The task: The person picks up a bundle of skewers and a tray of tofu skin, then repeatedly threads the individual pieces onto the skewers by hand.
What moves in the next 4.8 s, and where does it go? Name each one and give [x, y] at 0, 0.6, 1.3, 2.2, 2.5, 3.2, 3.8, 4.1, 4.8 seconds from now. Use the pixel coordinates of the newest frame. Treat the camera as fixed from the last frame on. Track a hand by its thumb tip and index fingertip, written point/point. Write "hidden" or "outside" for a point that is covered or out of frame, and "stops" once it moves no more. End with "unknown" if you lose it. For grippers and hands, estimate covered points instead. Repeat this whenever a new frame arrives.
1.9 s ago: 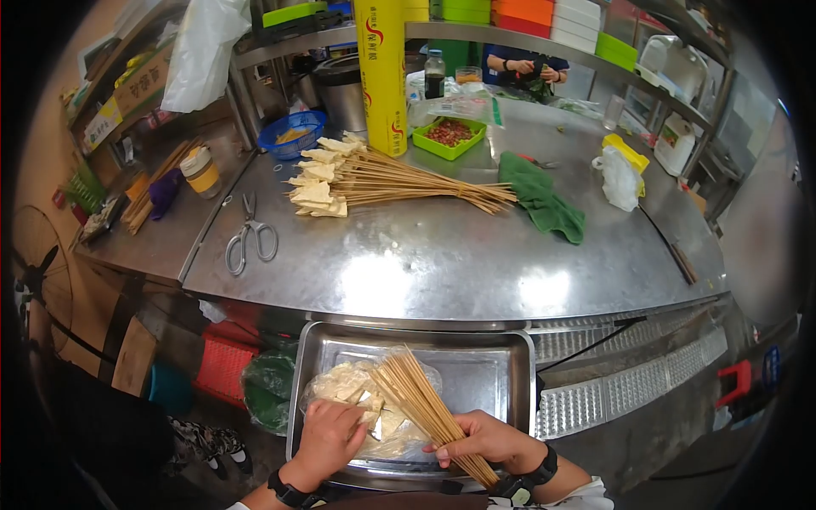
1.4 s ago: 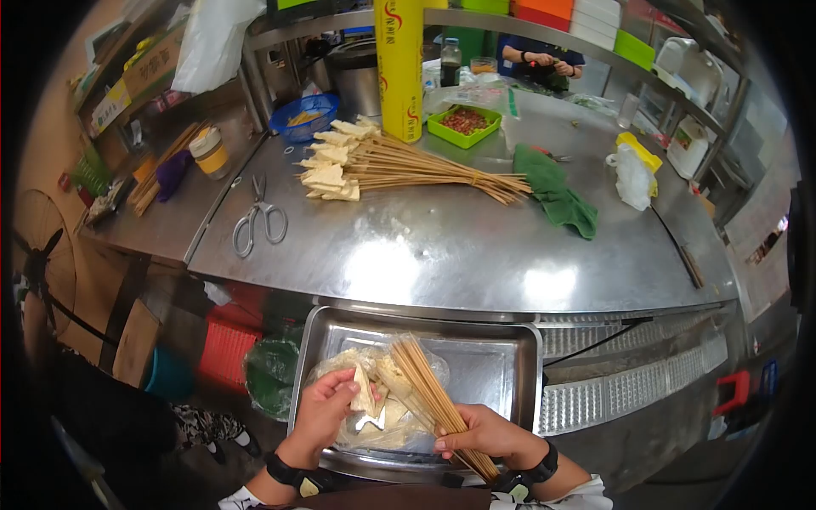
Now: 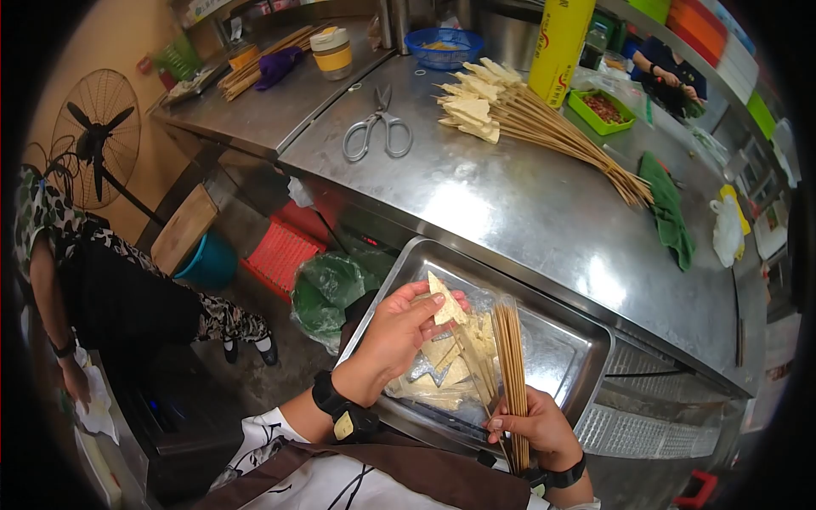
triangular tofu skin piece: [446, 302] [450, 307] [457, 322] [459, 331] [462, 342] [470, 358] [472, 357] [468, 356] hidden
left hand: [441, 295]/[447, 286] [445, 305]/[450, 289] [452, 320]/[462, 303] [451, 319]/[460, 313] [455, 331]/[464, 327] [463, 348]/[471, 347] [468, 345]/[476, 344] [462, 345]/[462, 349] [427, 393]/[429, 378]

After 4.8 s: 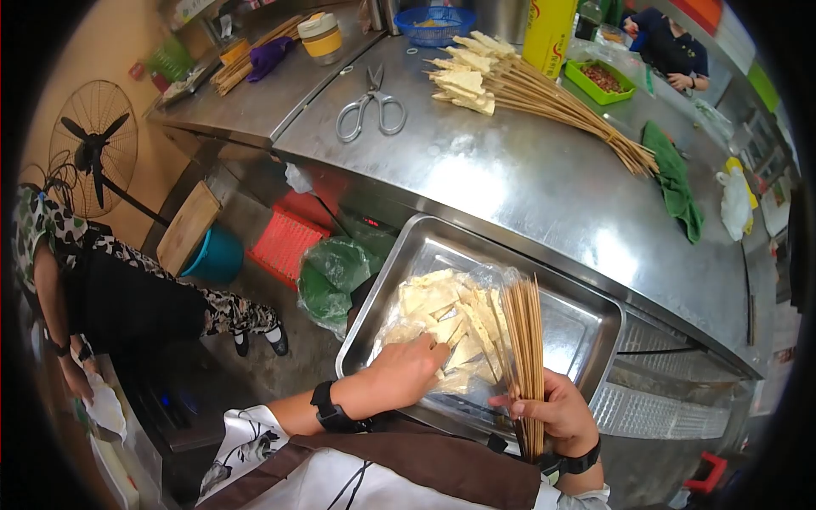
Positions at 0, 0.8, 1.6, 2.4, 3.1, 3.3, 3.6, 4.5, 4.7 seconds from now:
triangular tofu skin piece: hidden [429, 271] [440, 282] [437, 279] [441, 288] [440, 292] [444, 297] [453, 314] [457, 320]
left hand: [434, 375]/[435, 360] [424, 278]/[428, 256] [433, 271]/[450, 259] [435, 272]/[448, 255] [445, 289]/[461, 279] [445, 293]/[460, 286] [448, 300]/[463, 292] [442, 282]/[459, 292] [446, 289]/[462, 300]
right hand: [514, 407]/[511, 390] [500, 407]/[508, 395] stops

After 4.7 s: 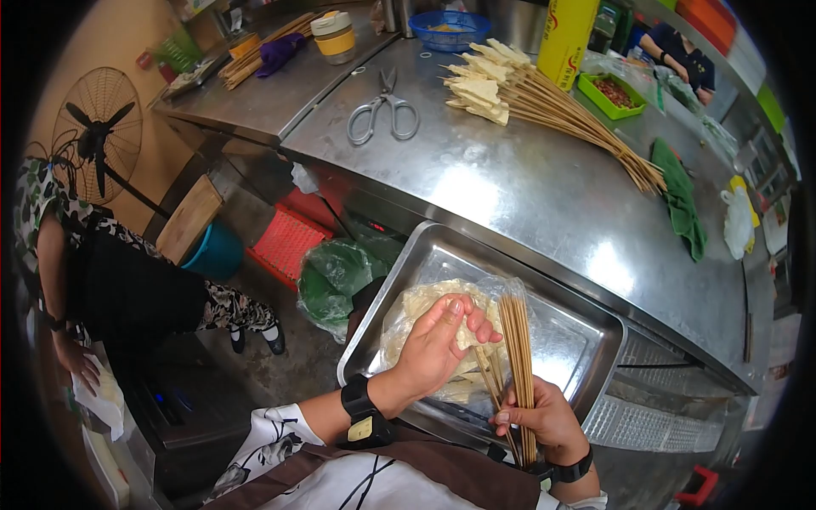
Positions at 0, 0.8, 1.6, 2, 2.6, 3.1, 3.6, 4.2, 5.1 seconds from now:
triangular tofu skin piece: [465, 331] [474, 352] [475, 340] hidden hidden hidden hidden hidden hidden
triangular tofu skin piece: hidden hidden hidden hidden [429, 338] [453, 306] [452, 311] [452, 302] [468, 319]
left hand: [456, 300]/[472, 312] [468, 321]/[479, 339] [476, 319]/[485, 321] [430, 340]/[429, 331] [427, 346]/[427, 325] [443, 320]/[460, 300] [445, 297]/[451, 281] [442, 287]/[445, 273] [464, 315]/[472, 294]
right hand: [501, 412]/[510, 401] [500, 412]/[511, 401] [512, 414]/[512, 401] [521, 415]/[519, 402] [509, 420]/[510, 403] [507, 423]/[509, 409] [500, 424]/[503, 413] [495, 422]/[500, 410] [497, 418]/[504, 407]

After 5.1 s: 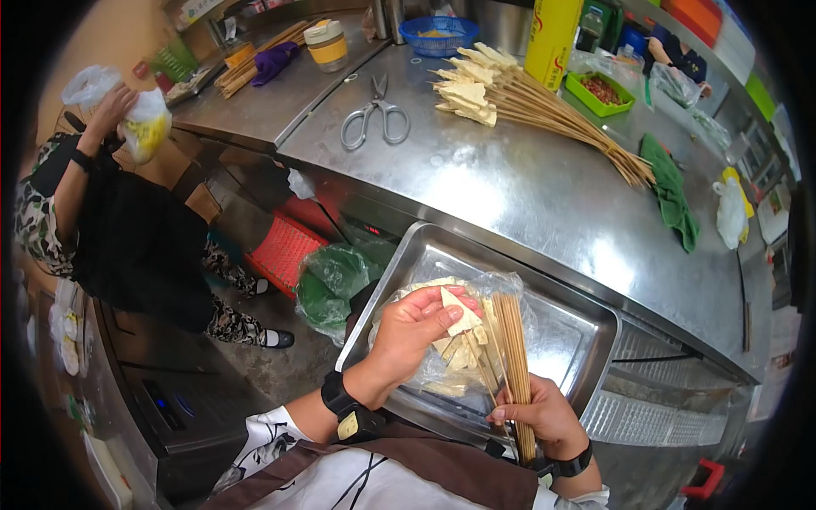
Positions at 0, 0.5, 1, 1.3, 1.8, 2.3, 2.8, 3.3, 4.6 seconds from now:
triangular tofu skin piece: [460, 315] [465, 324] [470, 335] [476, 343] [470, 341] hidden hidden hidden hidden
triangular tofu skin piece: hidden hidden hidden hidden hidden hidden hidden [416, 341] [444, 306]
left hand: [456, 310]/[464, 290] [453, 304]/[471, 302] [463, 318]/[477, 320] [469, 329]/[484, 329] [464, 329]/[471, 326] [400, 348]/[406, 336] [396, 354]/[399, 341] [413, 352]/[421, 337] [439, 302]/[443, 280]

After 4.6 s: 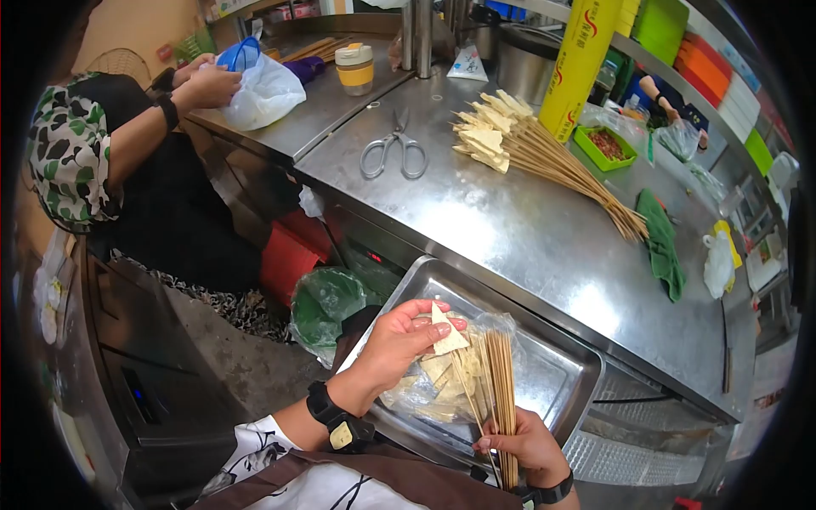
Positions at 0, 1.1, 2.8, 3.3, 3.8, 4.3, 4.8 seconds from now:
bundle of bamboo skewers: [502, 408] [505, 402] hidden hidden hidden [512, 398] [523, 391]
triangular tofu skin piece: [447, 333] [455, 344] hidden hidden hidden [472, 367] hidden

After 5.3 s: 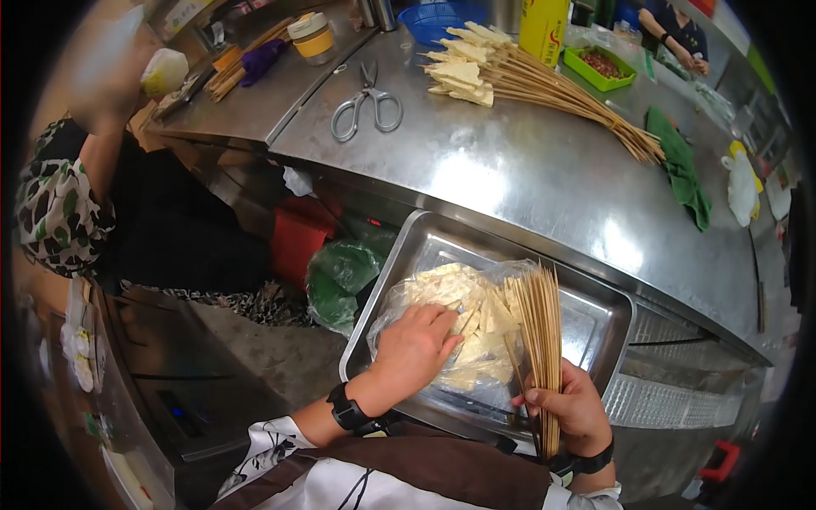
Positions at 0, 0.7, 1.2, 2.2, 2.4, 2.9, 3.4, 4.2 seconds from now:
bundle of bamboo skewers: [544, 357] [544, 361] [533, 368] stops
triangular tofu skin piece: hidden [452, 348] [452, 300] [446, 287] [451, 292] [463, 310] [463, 313] [476, 327]
left hand: [456, 340]/[455, 314] [453, 351]/[453, 335] [443, 286]/[459, 282] [442, 282]/[451, 265] [449, 290]/[458, 273] [464, 310]/[476, 296] [452, 289]/[470, 286] [469, 310]/[483, 310]
right hand: [529, 395]/[526, 371] [531, 392]/[526, 376] [522, 406]/[520, 392] [508, 411]/[514, 399] [507, 411]/[513, 400] [510, 408]/[517, 397] stops

